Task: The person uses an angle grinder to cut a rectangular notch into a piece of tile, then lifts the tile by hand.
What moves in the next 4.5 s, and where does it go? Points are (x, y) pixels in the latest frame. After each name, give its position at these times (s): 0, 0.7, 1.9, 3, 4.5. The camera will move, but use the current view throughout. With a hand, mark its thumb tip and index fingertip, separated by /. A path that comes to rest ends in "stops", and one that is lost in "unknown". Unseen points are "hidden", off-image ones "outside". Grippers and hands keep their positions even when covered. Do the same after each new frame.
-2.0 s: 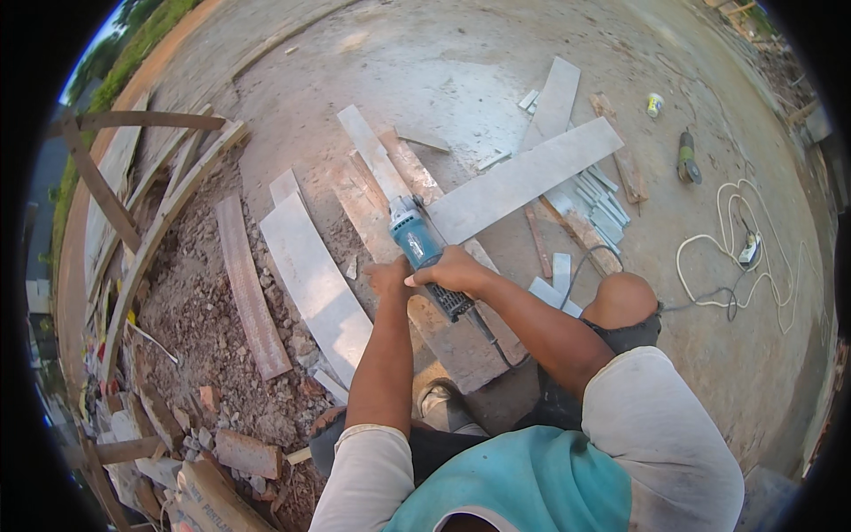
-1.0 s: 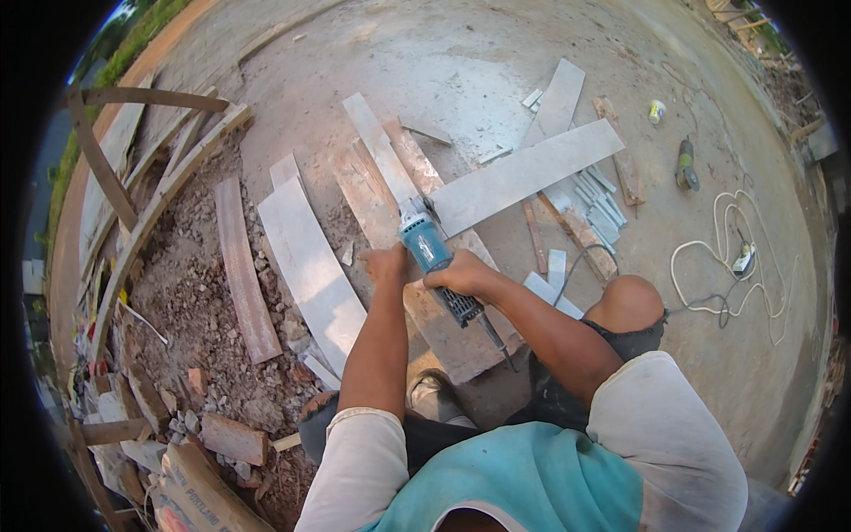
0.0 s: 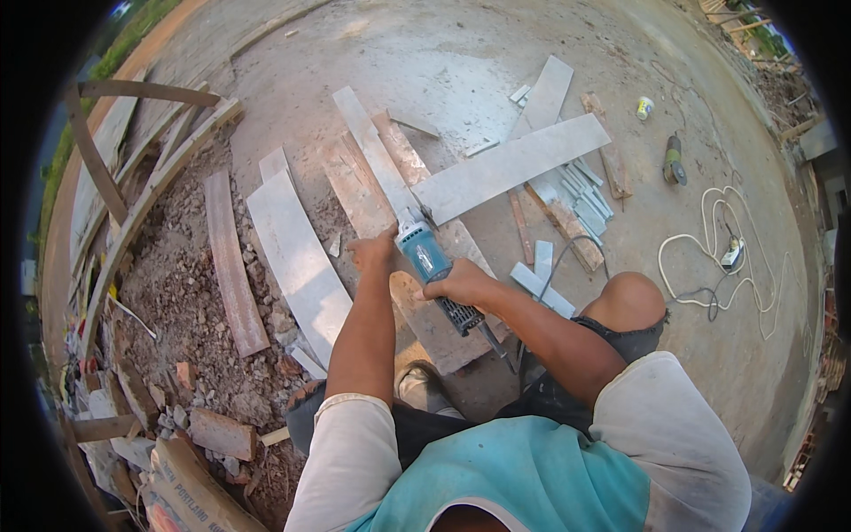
teal angle grinder: (428, 259) (436, 264) (542, 203) (541, 189) (504, 185)
large pale grey tile: (511, 166) (513, 166) (486, 177) (453, 179) (416, 188)
left hand: (394, 228)/(348, 249) (400, 225)/(350, 249) (393, 186)/(398, 194) (329, 198)/(344, 210) (327, 254)/(345, 251)
right hand: (425, 296)/(439, 290) (430, 301)/(444, 294) (530, 232)/(535, 233) (527, 217)/(533, 218) (496, 214)/(501, 220)

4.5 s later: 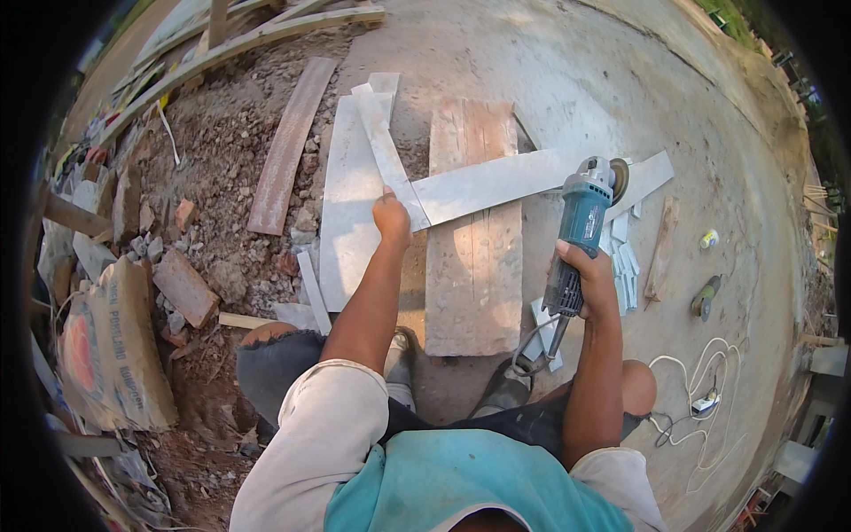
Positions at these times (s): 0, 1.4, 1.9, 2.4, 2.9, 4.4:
teal angle grinder: (582, 226) (626, 248) (625, 247) (625, 244) (616, 240) (601, 223)
large pale grey tile: (495, 182) (545, 162) (518, 150) (423, 126) (413, 143) (415, 138)
left hand: (384, 189)/(400, 196) (513, 217)/(484, 174) (526, 179)/(470, 165) (435, 113)/(393, 147) (428, 137)/(402, 164) (416, 174)/(398, 185)
right hand: (564, 245)/(561, 252) (609, 259)/(605, 263) (608, 258)/(605, 261) (603, 259)/(600, 247) (595, 258)/(594, 258) (579, 237)/(579, 242)

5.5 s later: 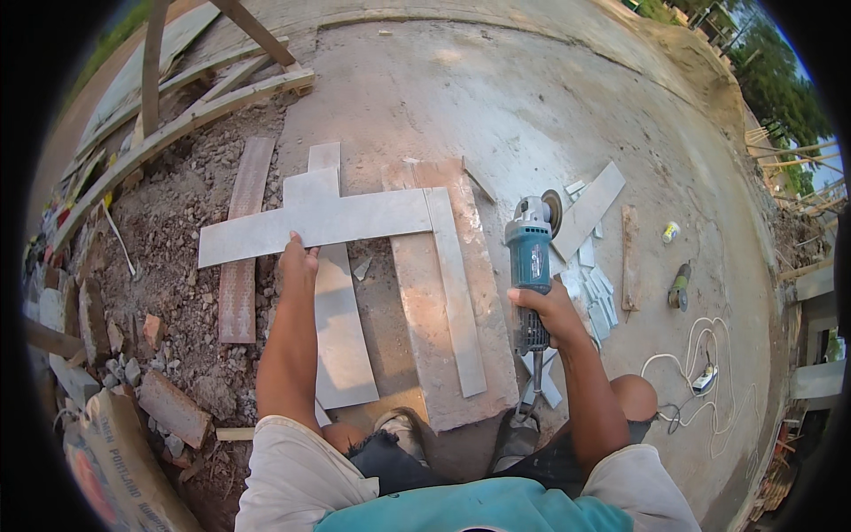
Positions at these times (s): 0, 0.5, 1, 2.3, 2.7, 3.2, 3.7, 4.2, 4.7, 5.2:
teal angle grinder: (531, 263) (412, 220) (404, 214) (408, 217) (408, 218) (408, 215) (410, 221) (409, 222) (409, 220) (411, 227)
large pale grey tile: (314, 225) (301, 237) stops
left hand: (294, 231)/(295, 232) (308, 244)/(301, 244) stops
right hand: (512, 292)/(517, 291) (395, 253)/(407, 248) (388, 245)/(403, 240) (391, 246)/(410, 244) (391, 247)/(410, 245) (392, 246)/(409, 243) (393, 254)/(409, 251) (393, 254)/(409, 251) (392, 249)/(409, 248) (395, 260)/(408, 256)

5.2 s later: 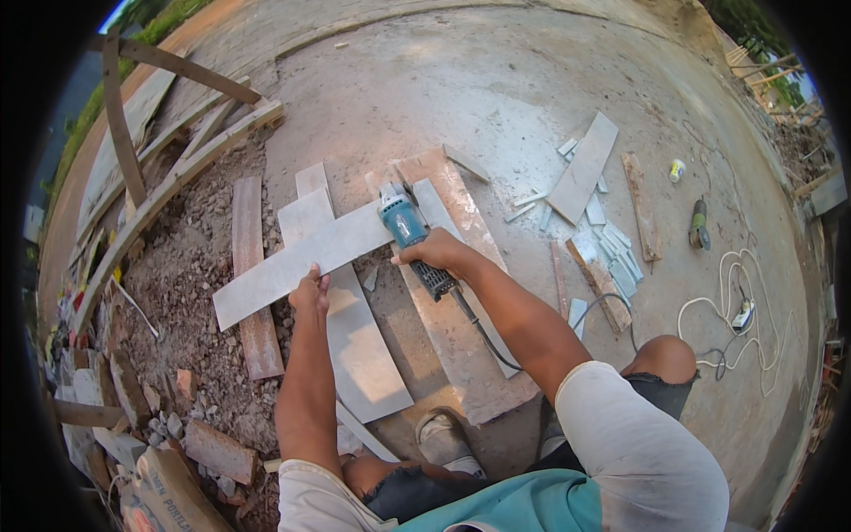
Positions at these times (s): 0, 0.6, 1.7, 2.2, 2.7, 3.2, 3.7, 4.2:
teal angle grinder: (407, 227) (407, 228) (414, 238) (413, 237) (416, 241) (419, 246) (420, 247) (475, 227)
left hand: (316, 265)/(309, 268) (316, 265)/(310, 268) (316, 265)/(309, 268) (316, 265)/(309, 268) (316, 265)/(309, 268) (316, 266)/(308, 268) (317, 267)/(311, 270) (296, 260)/(293, 264)
right hand: (398, 264)/(412, 256) (396, 262)/(413, 255) (403, 273)/(420, 267) (405, 274)/(422, 267) (408, 276)/(424, 270) (411, 283)/(427, 277) (413, 284)/(427, 277) (469, 262)/(481, 257)

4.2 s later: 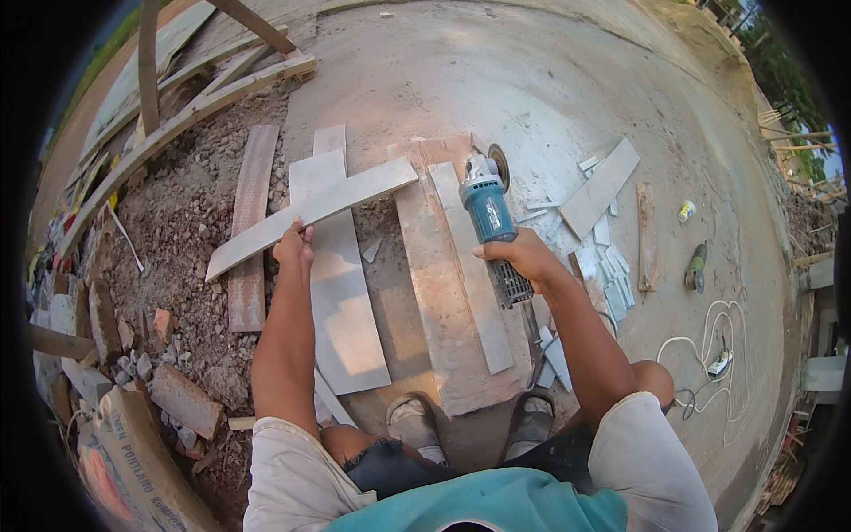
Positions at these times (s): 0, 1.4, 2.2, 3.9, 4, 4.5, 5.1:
teal angle grinder: (492, 219) (613, 213) (630, 218) (601, 204) (604, 208) (612, 206) (514, 187)
large pale grey tile: (314, 210) (298, 182) stops
narrow grey tile strip: (469, 266) (477, 272) (499, 243) (467, 232) (469, 235) (471, 241) (461, 237)
left hand: (298, 216)/(294, 220) (463, 286)/(433, 264) (470, 243)/(485, 239) (473, 281)/(442, 270) (471, 284)/(441, 271) (461, 286)/(429, 272) (456, 284)/(407, 283)
right hand: (479, 252)/(491, 250) (604, 226)/(597, 231) (620, 228)/(612, 235) (590, 218)/(585, 226) (592, 220)/(586, 228) (598, 223)/(592, 230) (494, 214)/(503, 214)

